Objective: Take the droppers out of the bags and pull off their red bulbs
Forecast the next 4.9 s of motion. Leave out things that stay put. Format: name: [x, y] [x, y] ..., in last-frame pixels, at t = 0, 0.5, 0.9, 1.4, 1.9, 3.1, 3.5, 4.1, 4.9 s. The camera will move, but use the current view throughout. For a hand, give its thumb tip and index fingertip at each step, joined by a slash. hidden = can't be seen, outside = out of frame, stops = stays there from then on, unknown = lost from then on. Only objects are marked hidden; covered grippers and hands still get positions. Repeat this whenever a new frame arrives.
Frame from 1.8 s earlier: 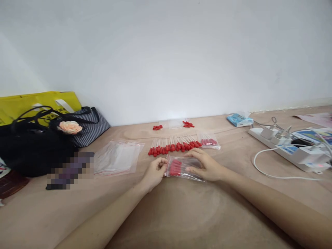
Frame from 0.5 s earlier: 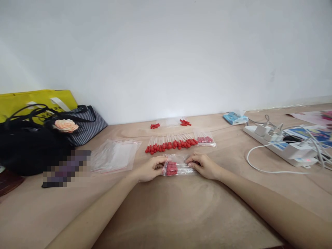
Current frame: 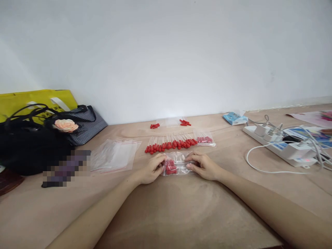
bunch of red-bulb droppers: [176, 167] [175, 166] [172, 164] [161, 161] [149, 172] hidden hidden [155, 145] [154, 145]
left hand: [164, 167]/[171, 165] [163, 165]/[169, 164] [164, 163]/[170, 163] [158, 166]/[164, 160] [146, 177]/[145, 179] unknown

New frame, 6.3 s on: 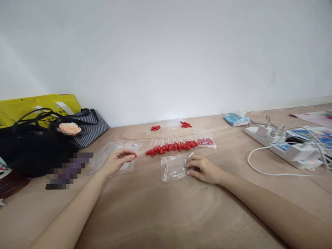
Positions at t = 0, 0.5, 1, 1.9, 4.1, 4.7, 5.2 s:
clear zip bag: [206, 141] [206, 141] [206, 141] [206, 141] hidden [171, 182] [170, 180]
small bunch of red-bulb droppers: [131, 154] [146, 145] [147, 148] hidden [148, 149] stops
left hand: [137, 157]/[136, 155] [150, 143]/[148, 145] [146, 147]/[145, 147] [161, 158]/[163, 155] [132, 162]/[134, 161] [151, 173]/[155, 165] [167, 186]/[169, 173]

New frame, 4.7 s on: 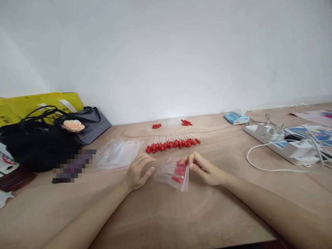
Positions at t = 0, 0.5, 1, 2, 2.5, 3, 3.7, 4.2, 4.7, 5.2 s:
clear zip bag: [173, 174] [171, 174] [170, 170] [167, 176] [166, 177] [168, 178] [168, 178] [168, 178] [169, 173] [167, 170]
small bunch of red-bulb droppers: [175, 168] [170, 168] [167, 166] hidden hidden hidden hidden hidden hidden hidden
left hand: [152, 168]/[157, 161] [168, 180]/[170, 168] [169, 176]/[169, 164] [179, 162]/[180, 166] [178, 162]/[179, 166] [180, 165]/[180, 169] [180, 166]/[180, 170] [180, 168]/[175, 172] [169, 186]/[178, 169] [166, 179]/[173, 162]
right hand: [192, 165]/[192, 167] [185, 164]/[185, 158] [182, 172]/[187, 174] [182, 173]/[187, 171] [187, 169]/[183, 170] [186, 170]/[185, 173] [184, 171]/[183, 174] [185, 171]/[185, 175] [187, 173]/[182, 174] [181, 179]/[175, 167]

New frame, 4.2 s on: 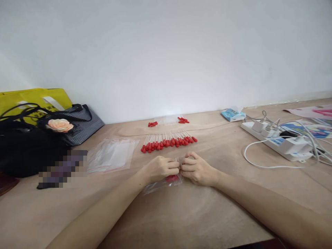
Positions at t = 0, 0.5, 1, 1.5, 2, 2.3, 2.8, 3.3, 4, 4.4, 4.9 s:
clear zip bag: [164, 181] [166, 175] [165, 172] [162, 172] [163, 174] [165, 173] stops
bunch of red-bulb droppers: [167, 181] [168, 178] [166, 176] [165, 174] [168, 174] [178, 166] [190, 159] [204, 133] [194, 135] [196, 137] [197, 137]
left hand: [177, 169]/[172, 173] [165, 188]/[175, 170] [163, 181]/[170, 162] [163, 181]/[169, 161] [163, 181]/[170, 164] stops
right hand: [182, 171]/[182, 176] [185, 174]/[179, 174] [179, 180]/[172, 168] [173, 180]/[172, 169] [174, 180]/[174, 170] [184, 167]/[185, 159] [194, 152]/[197, 151] [202, 131]/[206, 133] [192, 137]/[194, 136] [196, 135]/[196, 138] [201, 135]/[200, 134]

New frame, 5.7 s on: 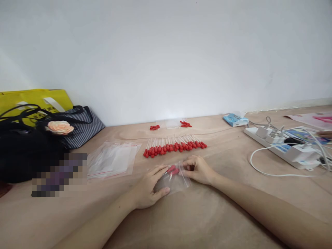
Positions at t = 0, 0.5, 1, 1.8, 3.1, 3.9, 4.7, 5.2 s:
small bunch of red-bulb droppers: [169, 173] [172, 180] [181, 179] [204, 134] [202, 143] stops
right hand: [179, 173]/[180, 172] [177, 183]/[180, 175] [187, 184]/[188, 176] [211, 137]/[211, 133] [198, 146]/[196, 143] [180, 192]/[172, 182] [180, 179]/[175, 169] [179, 177]/[174, 164]

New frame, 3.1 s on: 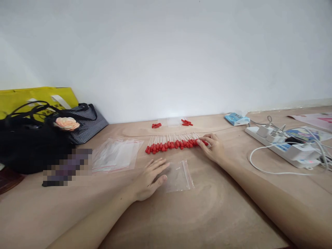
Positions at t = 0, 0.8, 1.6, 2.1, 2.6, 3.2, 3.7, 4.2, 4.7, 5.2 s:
clear zip bag: [174, 177] [165, 172] hidden hidden hidden hidden hidden hidden hidden hidden
clear dropper tube: hidden hidden [150, 143] [150, 143] [151, 142] [150, 142] [175, 158] [178, 161] [173, 161] [175, 161]
red dropper bulb: hidden hidden [147, 150] [147, 150] [149, 151] [148, 149] [164, 159] [169, 161] stops
left hand: [166, 178]/[170, 165] [153, 162]/[150, 163] [160, 175]/[163, 161] [164, 178]/[168, 166] [155, 152]/[154, 147] [150, 147]/[149, 149] [158, 160]/[160, 158] [164, 165]/[168, 161] [168, 163]/[173, 160] [168, 163]/[172, 164]
right hand: [198, 144]/[197, 141] [180, 186]/[172, 177] [180, 174]/[175, 165] [179, 173]/[175, 161] [180, 167]/[175, 158] [180, 166]/[175, 158] [185, 158]/[183, 145] [178, 163]/[176, 162] [175, 164]/[170, 160] [178, 162]/[178, 166]

